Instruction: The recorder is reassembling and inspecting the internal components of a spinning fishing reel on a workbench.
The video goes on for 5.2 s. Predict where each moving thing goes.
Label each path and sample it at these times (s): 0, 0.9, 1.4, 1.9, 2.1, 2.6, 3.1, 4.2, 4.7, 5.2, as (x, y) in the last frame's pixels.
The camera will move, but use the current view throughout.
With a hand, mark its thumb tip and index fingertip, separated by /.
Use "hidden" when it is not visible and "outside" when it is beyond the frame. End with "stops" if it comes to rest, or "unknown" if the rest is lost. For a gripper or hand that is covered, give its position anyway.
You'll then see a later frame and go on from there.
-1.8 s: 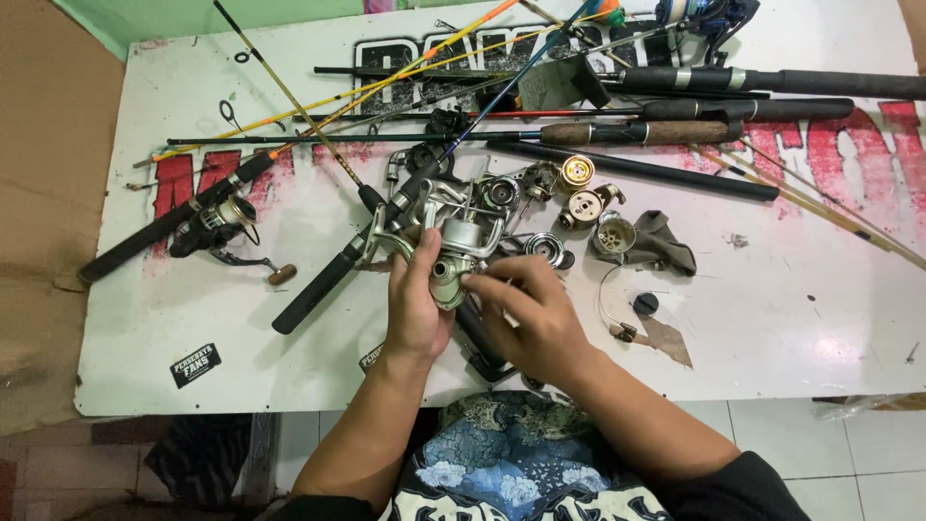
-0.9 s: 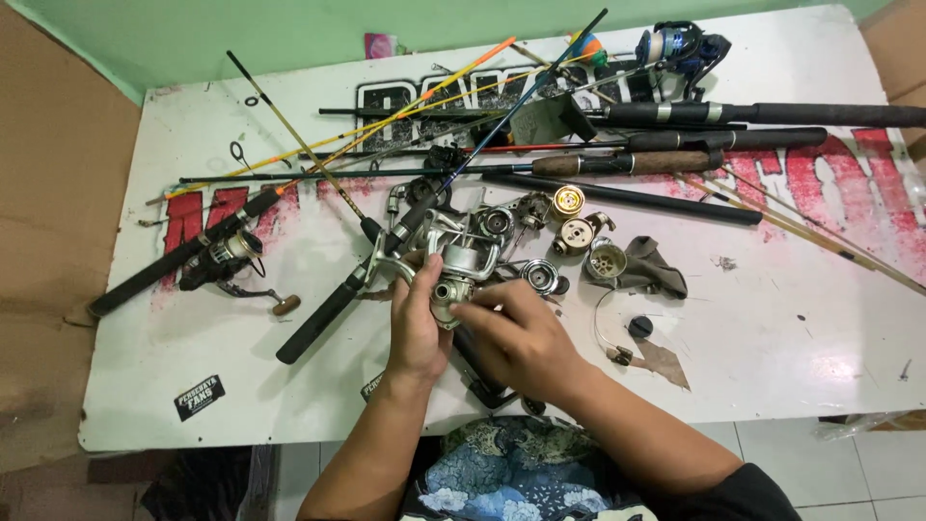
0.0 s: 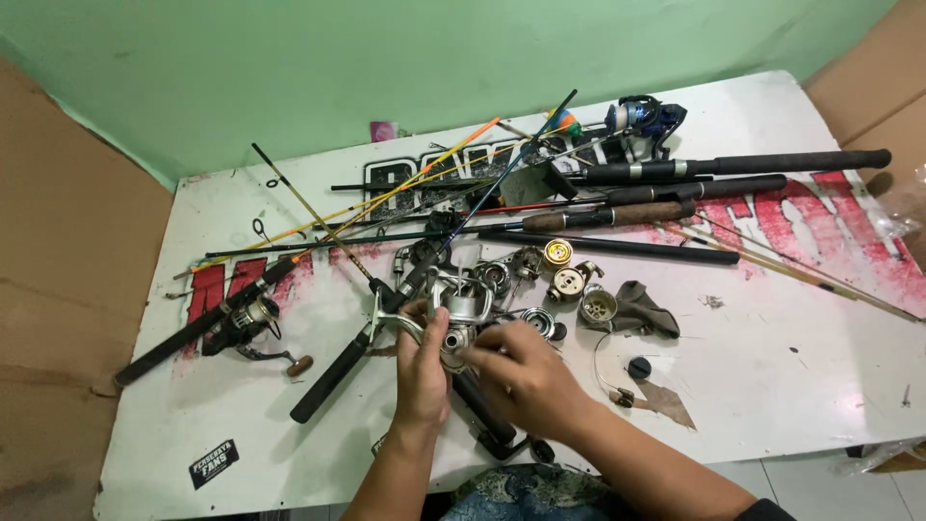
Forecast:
silver spinning reel body: (456, 321) (454, 313) (453, 315) (454, 313) (455, 311) (453, 310) (463, 307) stops
left hand: (439, 319)/(438, 306) (432, 316)/(436, 303) (433, 313)/(437, 302) (436, 313)/(441, 302) (435, 313)/(438, 300) (436, 308)/(438, 297) (437, 319)/(459, 311) (469, 338)/(451, 314) stops
right hand: (479, 364)/(463, 356) (474, 368)/(460, 359) (473, 374)/(456, 362) (473, 374)/(458, 363) (470, 373)/(459, 364) (473, 371)/(458, 357) (496, 347)/(478, 331) (501, 338)/(489, 329) (499, 342)/(483, 333) (499, 351)/(480, 340)

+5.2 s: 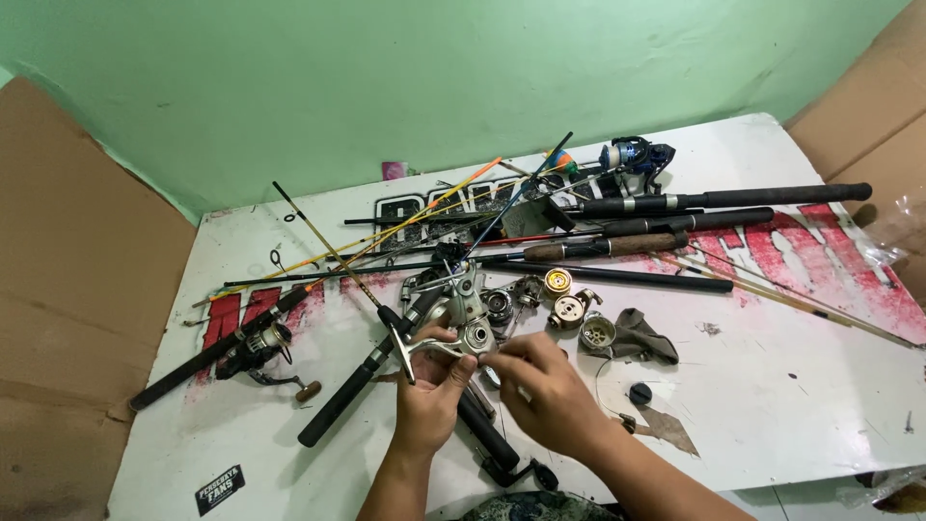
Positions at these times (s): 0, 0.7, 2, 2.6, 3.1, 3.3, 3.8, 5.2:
left hand: (473, 362)/(455, 339) (473, 362)/(455, 337) (456, 364)/(442, 319) (463, 358)/(443, 319) (468, 361)/(450, 327) (475, 362)/(453, 328) (472, 360)/(456, 329) (458, 349)/(452, 327)
right hand: (503, 373)/(485, 362) (499, 373)/(485, 361) (506, 360)/(494, 345) stops

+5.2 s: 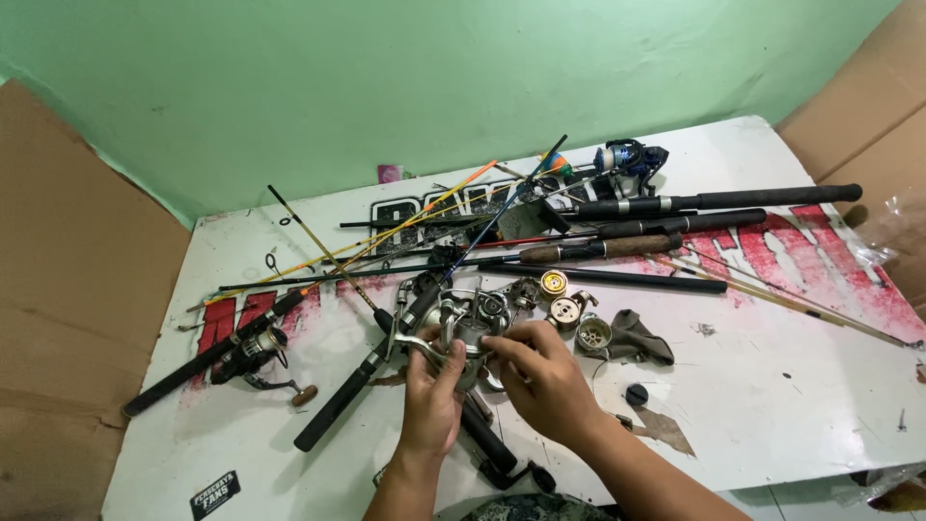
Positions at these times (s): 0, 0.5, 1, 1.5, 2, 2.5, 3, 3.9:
silver spinning reel body: (459, 337) (462, 334) (462, 333) (460, 333) (471, 334) (473, 336) (471, 328) (463, 318)
left hand: (457, 350)/(451, 328) (458, 350)/(449, 318) (458, 348)/(450, 328) (458, 348)/(449, 327) (464, 354)/(458, 320) (464, 362)/(458, 315) (471, 362)/(461, 320) (470, 355)/(446, 305)

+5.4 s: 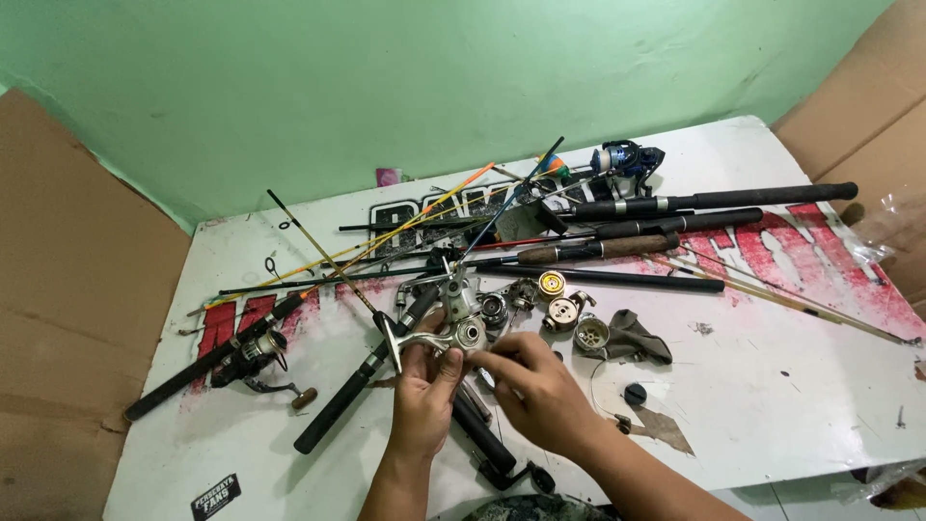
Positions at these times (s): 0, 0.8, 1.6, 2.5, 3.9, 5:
right hand: (501, 376)/(474, 357) (502, 378)/(473, 358) (503, 370)/(480, 354) (505, 383)/(471, 360) (501, 369)/(486, 339) (500, 365)/(488, 345)

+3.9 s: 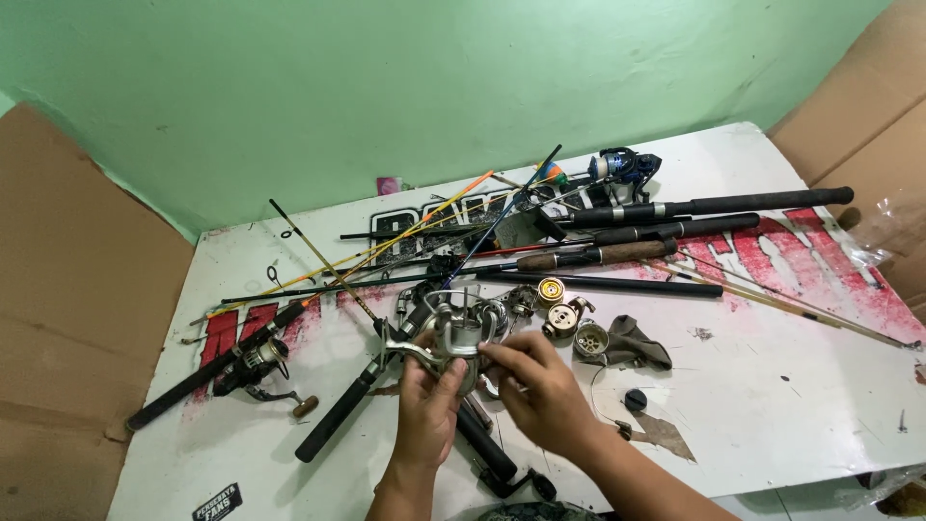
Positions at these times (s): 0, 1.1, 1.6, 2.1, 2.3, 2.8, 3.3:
left hand: (460, 369)/(441, 331) (464, 369)/(438, 330) (453, 364)/(441, 337) (459, 361)/(454, 345) (460, 360)/(469, 350) (455, 358)/(456, 343) (450, 360)/(457, 348)
right hand: (499, 376)/(483, 347) (498, 372)/(485, 353) (506, 379)/(487, 354) (499, 377)/(483, 356) (506, 379)/(485, 353) (499, 396)/(471, 370) (497, 392)/(472, 378)

